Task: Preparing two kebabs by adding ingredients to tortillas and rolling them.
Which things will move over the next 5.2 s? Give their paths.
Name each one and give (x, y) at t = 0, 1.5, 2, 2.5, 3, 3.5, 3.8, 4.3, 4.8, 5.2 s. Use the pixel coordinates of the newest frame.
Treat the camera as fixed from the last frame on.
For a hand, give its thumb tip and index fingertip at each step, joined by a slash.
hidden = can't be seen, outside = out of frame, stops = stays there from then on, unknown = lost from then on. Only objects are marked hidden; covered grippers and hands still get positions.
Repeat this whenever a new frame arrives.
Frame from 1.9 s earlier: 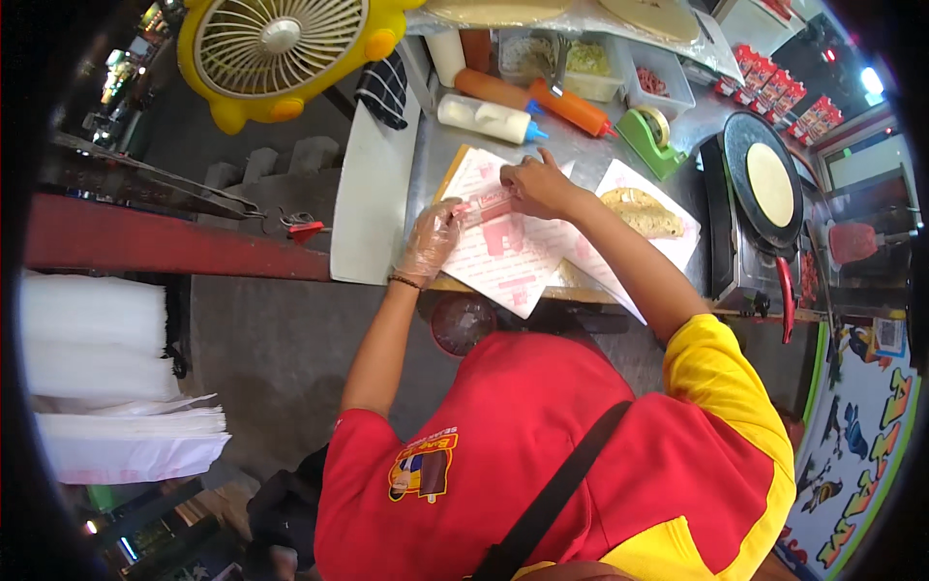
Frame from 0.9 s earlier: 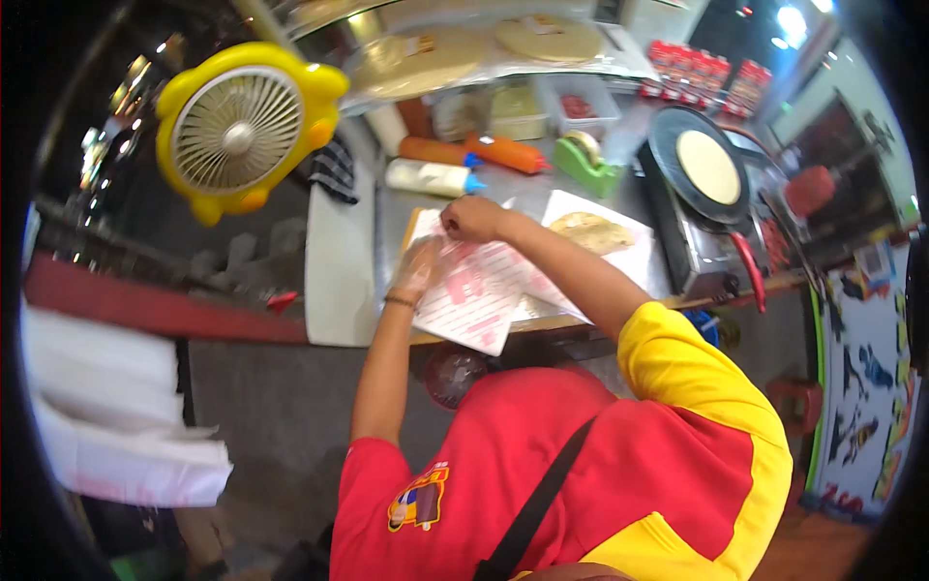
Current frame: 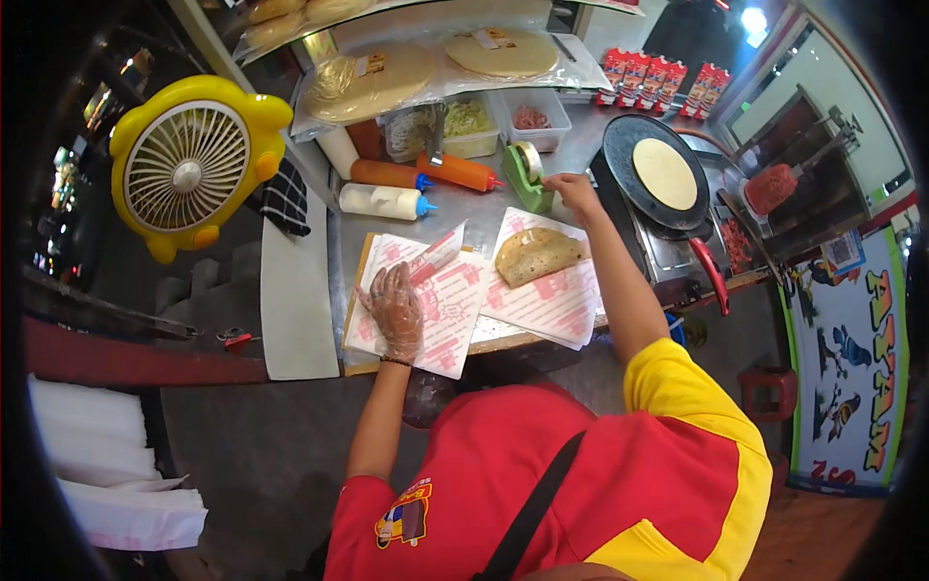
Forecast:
paper-wrapped kebab roll: (428, 261) (437, 253) (434, 260) (426, 318) (424, 314) (414, 297) stops
left hand: (410, 285)/(405, 260) (428, 268)/(427, 250) (429, 272)/(415, 246) (443, 350)/(445, 340) (431, 349)/(427, 359) (417, 325)/(410, 340) (413, 319)/(404, 331) (400, 319)/(397, 328) (546, 293)/(537, 269) (534, 272)/(531, 248)
right hand: (542, 179)/(543, 186) (446, 263)/(445, 260) (439, 274)/(438, 247) (462, 349)/(456, 342) (545, 204)/(546, 201) (553, 199)/(559, 205) (456, 268)/(458, 266) (442, 281)/(445, 270) (529, 207)/(532, 199) (521, 230)/(521, 222)

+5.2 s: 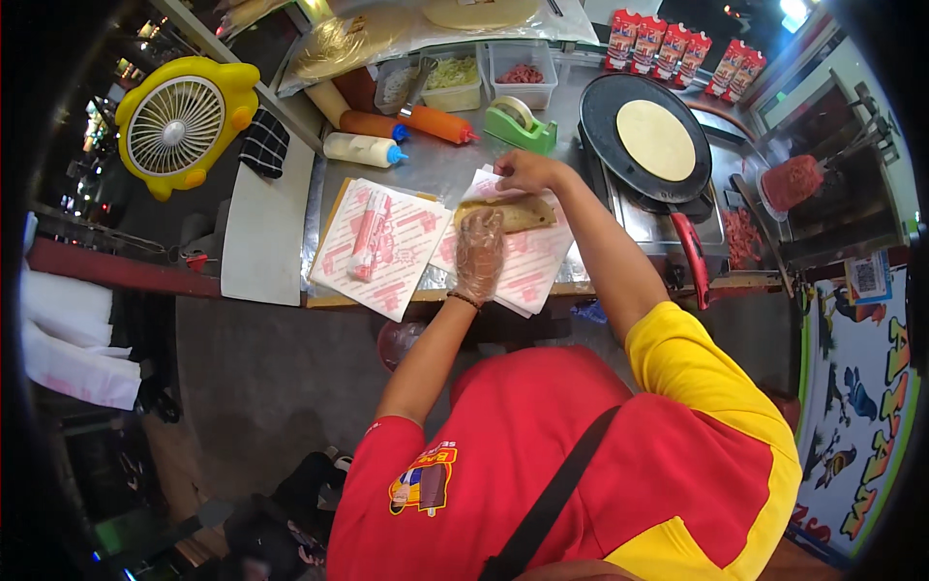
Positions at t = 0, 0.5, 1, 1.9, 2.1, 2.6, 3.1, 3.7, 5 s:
filled tortilla kebab: (508, 215) (520, 225) (547, 273) (533, 269) (528, 269) (515, 250) (513, 252) (494, 255) (501, 241)
printed wrapping paper sheet: (520, 248) (520, 248) (520, 248) (520, 248) (517, 254) (514, 241) (514, 246) (500, 250) (500, 241)
left hand: (503, 231)/(501, 205) (504, 228)/(504, 204) (523, 283)/(530, 250) (524, 283)/(517, 258) (521, 270)/(515, 256) (514, 236)/(514, 227) (512, 253)/(509, 228) (468, 255)/(458, 252) (475, 241)/(479, 225)
right hand: (498, 187)/(502, 179) (515, 190)/(510, 188) (518, 222)/(518, 215) (541, 280)/(546, 269) (539, 262)/(542, 256) (538, 263)/(530, 240) (527, 261)/(517, 242) (519, 250)/(516, 240) (505, 243)/(500, 224)

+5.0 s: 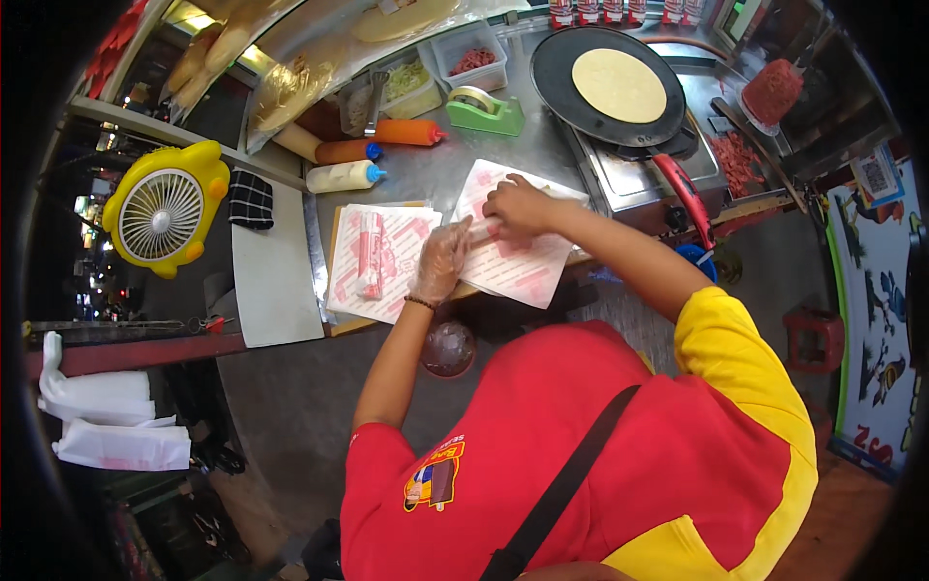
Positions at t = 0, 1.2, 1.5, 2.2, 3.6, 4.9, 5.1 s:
filled tortilla kebab: (486, 229) (499, 219) (507, 214) (511, 215) (523, 210) (515, 202) (503, 185)
printed wrapping paper sheet: (491, 228) (492, 219) (500, 215) (502, 212) (517, 210) (513, 202) (501, 185)
left hand: (468, 234)/(468, 218) (515, 255)/(504, 235) (494, 233)/(473, 197) (491, 232)/(473, 198) (491, 233)/(493, 204) (499, 194)/(499, 166) (506, 217)/(494, 182)
right hand: (498, 228)/(489, 211) (501, 209)/(496, 198) (487, 191)/(490, 181) (500, 199)/(496, 176) (502, 130)/(507, 134) (484, 173)/(496, 166) (387, 136)/(407, 122)

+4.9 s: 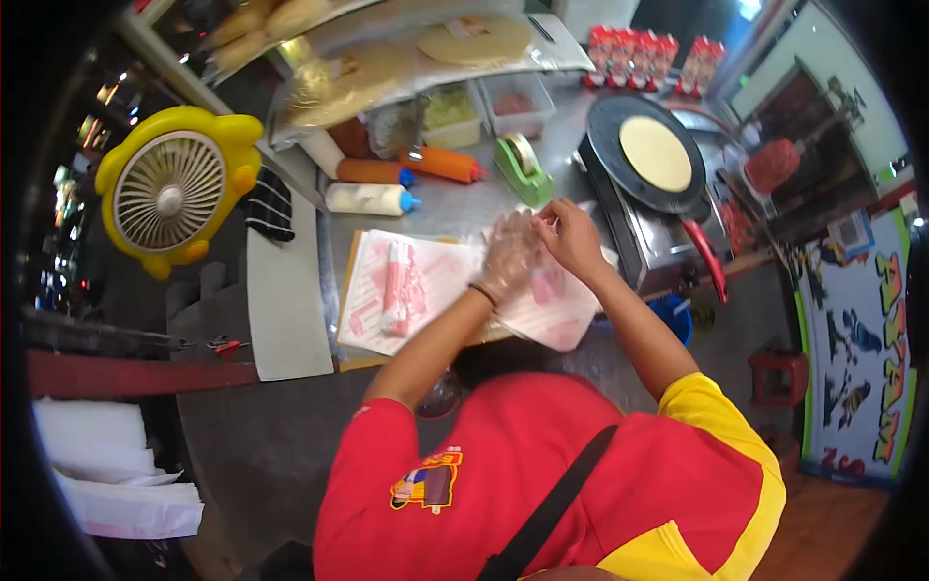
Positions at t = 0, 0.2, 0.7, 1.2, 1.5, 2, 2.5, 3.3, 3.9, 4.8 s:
filled tortilla kebab: (546, 250) (537, 232) (521, 229) (521, 229) (521, 229) (521, 229) (521, 229) (526, 223) (565, 243) (544, 306)
printed wrapping paper sheet: (546, 250) (537, 232) (521, 229) (521, 229) (521, 229) (521, 229) (521, 229) (526, 223) (565, 243) (544, 306)
metal tongs: (411, 131) (411, 131) (440, 148) (706, 188) (724, 167) (732, 179) (715, 171) (745, 227) stops
round flat tortilla: (655, 153) (655, 153) (655, 153) (655, 153) (655, 153) (655, 153) (670, 149) (667, 170) stops
left hand: (537, 241)/(540, 214) (545, 264)/(538, 229) (492, 332)/(485, 306) (639, 338)/(638, 330) (711, 258)/(712, 268) (701, 275)/(707, 291) (670, 304)/(666, 311) (518, 236)/(513, 207) (546, 256)/(554, 255) (542, 337)/(542, 335)
right hand: (537, 220)/(547, 215) (444, 162)/(463, 152) (466, 154)/(466, 169) (734, 227)/(724, 230) (746, 188)/(742, 200) (746, 181)/(747, 197) (734, 181)/(735, 168) (767, 256)/(771, 243) (567, 248)/(565, 229) (562, 347)/(563, 341)

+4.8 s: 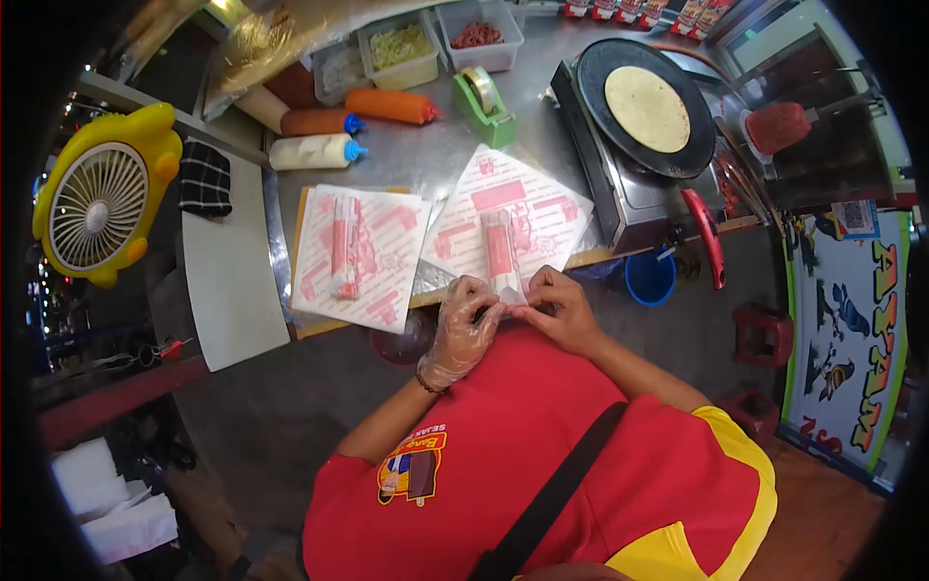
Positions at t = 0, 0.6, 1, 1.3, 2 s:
filled tortilla kebab: (501, 259) (494, 241) (484, 231) (484, 242) (447, 224)
printed wrapping paper sheet: (501, 259) (494, 241) (484, 231) (484, 242) (447, 224)
left hand: (496, 296)/(496, 295) (482, 278)/(473, 284) (467, 260)/(459, 269) (470, 256)/(460, 263) (454, 230)/(441, 213)
right hand: (520, 307)/(522, 300) (504, 106)/(508, 103) (508, 134)/(520, 137) (485, 242)/(491, 232) (521, 236)/(529, 235)

